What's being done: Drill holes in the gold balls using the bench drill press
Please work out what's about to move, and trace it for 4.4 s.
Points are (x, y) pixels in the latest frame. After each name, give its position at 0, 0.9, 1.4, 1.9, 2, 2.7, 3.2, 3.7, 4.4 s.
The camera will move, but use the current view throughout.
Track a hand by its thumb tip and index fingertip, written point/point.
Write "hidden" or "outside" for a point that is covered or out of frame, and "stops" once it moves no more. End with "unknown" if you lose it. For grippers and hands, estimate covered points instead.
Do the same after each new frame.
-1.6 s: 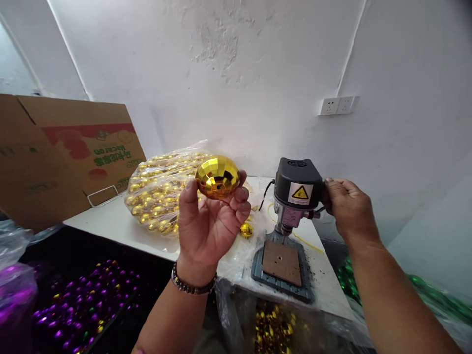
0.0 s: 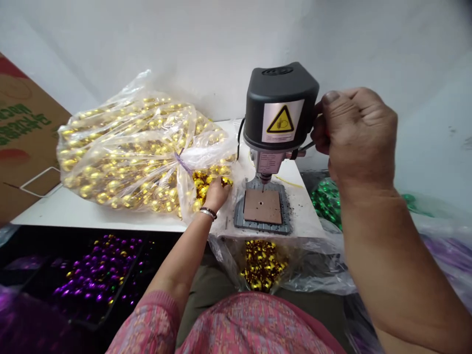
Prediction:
gold faceted ball: (224, 182) (250, 192) (256, 196) (260, 198) (261, 198) (262, 200) stops
drill press feed lever with red knob: (310, 146) (312, 132) (313, 133) (313, 134) (316, 134) (308, 155) (307, 158) (304, 160) (308, 146)
left hand: (227, 185)/(225, 181) (260, 193)/(255, 192) (265, 199)/(260, 192) (267, 206)/(259, 188) (267, 206)/(260, 190) (267, 206)/(262, 191) (267, 207)/(261, 191) (267, 207)/(261, 190) (265, 211)/(262, 192)
right hand: (330, 89)/(319, 113) (338, 61)/(323, 94) unknown

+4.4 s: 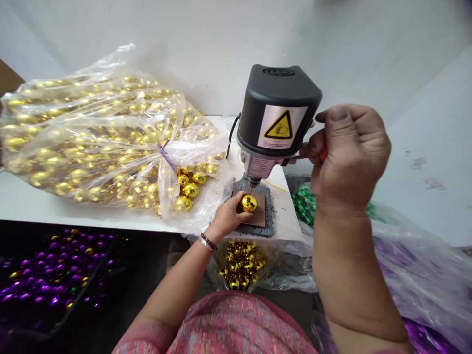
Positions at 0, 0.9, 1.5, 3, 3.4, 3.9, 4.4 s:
gold faceted ball: (249, 204) hidden hidden (227, 226) (262, 277) hidden hidden
gold faceted ball: (184, 204) (184, 204) (184, 204) (184, 204) (184, 204) (185, 203) (201, 211)
right hand: (334, 102)/(322, 121) (323, 108)/(308, 125) (322, 111)/(305, 124) (323, 116)/(311, 126) (328, 113)/(316, 127) (331, 118)/(322, 132) (335, 118)/(323, 136)

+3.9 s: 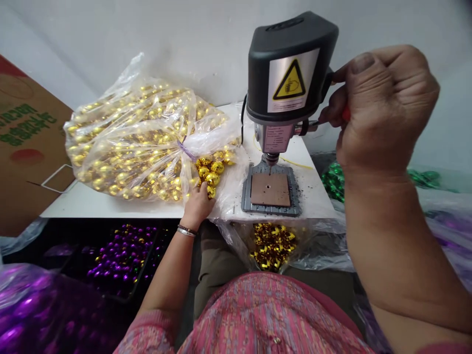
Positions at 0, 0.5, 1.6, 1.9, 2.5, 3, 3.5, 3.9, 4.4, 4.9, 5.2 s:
gold faceted ball: (209, 192) (224, 195) (261, 180) (264, 179) (270, 180) (270, 181) (271, 181) (270, 182) (267, 191) hidden hidden
gold faceted ball: (212, 179) (212, 179) (212, 179) (212, 179) (212, 179) (212, 179) (212, 179) (212, 179) (212, 179) (212, 179) (224, 180)
drill press feed lever with red knob: (323, 121) (326, 122) (321, 107) (320, 107) (329, 101) (320, 124) (316, 131) (312, 137) (317, 119) (313, 122) (317, 121)
left hand: (211, 198)/(207, 183) (229, 198)/(223, 183) (266, 183)/(259, 176) (267, 186)/(261, 174) (275, 189)/(269, 172) (275, 190)/(271, 175) (276, 189)/(273, 178) (276, 190)/(275, 179) (272, 204)/(269, 182) (214, 179)/(212, 172) (227, 184)/(223, 172)
right hand: (354, 57)/(344, 78) (359, 54)/(345, 82) outside/(346, 33) outside/(342, 32) outside/(340, 39) (338, 115)/(321, 113) (331, 146)/(324, 134) (328, 155)/(318, 148) (365, 56)/(336, 78) (366, 62)/(339, 80) (365, 68)/(337, 79)

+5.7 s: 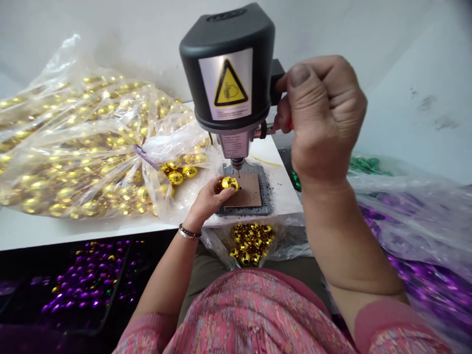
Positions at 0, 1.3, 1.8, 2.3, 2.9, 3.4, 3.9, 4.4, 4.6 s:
gold faceted ball: (229, 185) (240, 183) (240, 184) (241, 183) (241, 183) (241, 187) hidden hidden hidden
gold faceted ball: (190, 171) (190, 171) (190, 171) (190, 171) (190, 171) (190, 171) (190, 171) (197, 175) (200, 186)
drill press feed lever with red knob: (276, 126) (275, 112) (284, 110) (271, 138) (269, 143) (269, 124) stops
left hand: (233, 189)/(231, 180) (244, 189)/(239, 176) (248, 190)/(240, 174) unknown
right hand: (296, 65)/(280, 88) outside/(290, 37) (290, 14)/(285, 47) (287, 140)/(274, 133) (285, 161)/(278, 154) (304, 56)/(282, 83) (302, 62)/(279, 79) (303, 72)/(278, 93) (306, 76)/(279, 96)

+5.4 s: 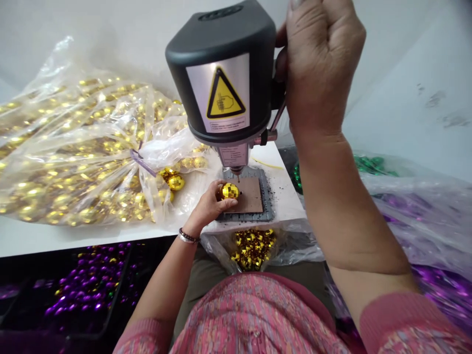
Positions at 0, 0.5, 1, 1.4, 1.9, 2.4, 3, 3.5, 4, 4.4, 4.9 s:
gold faceted ball: (229, 192) (237, 189) (242, 189) (242, 188) (242, 189) (242, 189) (246, 231) hidden hidden hidden hidden
gold faceted ball: (176, 182) (176, 182) (176, 182) (176, 182) (176, 182) (176, 182) (176, 182) (185, 184) (213, 195) (221, 191) (234, 188)
drill press feed lever with red knob: (279, 115) (278, 117) (280, 123) (266, 147) (269, 151) (268, 157) (273, 127) (269, 133) (272, 128) (280, 110) (279, 114)
left hand: (236, 201)/(227, 184) (243, 198)/(239, 179) (248, 199)/(243, 180) (248, 198)/(244, 183) (248, 199)/(244, 181) (248, 198)/(244, 184) (246, 235)/(244, 200) (187, 189)/(183, 182) (210, 205)/(213, 182) (220, 192)/(219, 179) (238, 196)/(234, 179)
right hand: outside/(291, 33) outside/(289, 38) (307, 44)/(281, 60) (285, 142)/(275, 130) (285, 163)/(276, 152) (287, 172)/(280, 162) (310, 33)/(285, 59) (311, 53)/(282, 79) (309, 41)/(284, 80) outside/(282, 42) outside/(284, 43)

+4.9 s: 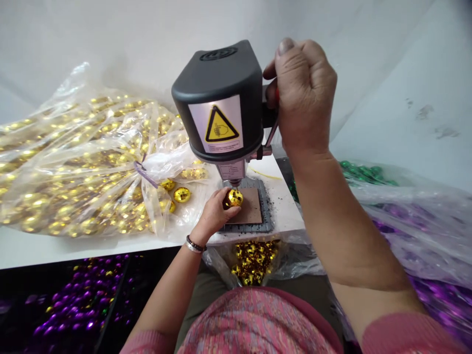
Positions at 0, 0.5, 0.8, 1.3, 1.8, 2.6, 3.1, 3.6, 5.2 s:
gold faceted ball: (182, 195) (182, 195) (182, 195) (182, 195) (182, 195) (182, 195) (182, 195) (182, 195) (201, 202)
drill press feed lever with red knob: (272, 134) (272, 132) (273, 133) (272, 135) (273, 133) (259, 164) (264, 170) (263, 171) (261, 158)
left hand: (238, 207)/(234, 189) (245, 205)/(240, 193) (239, 199)/(237, 191) (239, 198)/(238, 195) (245, 206)/(239, 190) (246, 206)/(241, 192) (247, 207)/(242, 192) (247, 207)/(242, 190) (202, 207)/(202, 190)
right hand: (284, 11)/(273, 76) (287, 10)/(274, 76) (286, 23)/(276, 74) (275, 34)/(277, 72) (283, 36)/(270, 71) (288, 145)/(270, 134) (284, 176)/(275, 166) (283, 185)/(277, 179) (294, 110)/(275, 127)

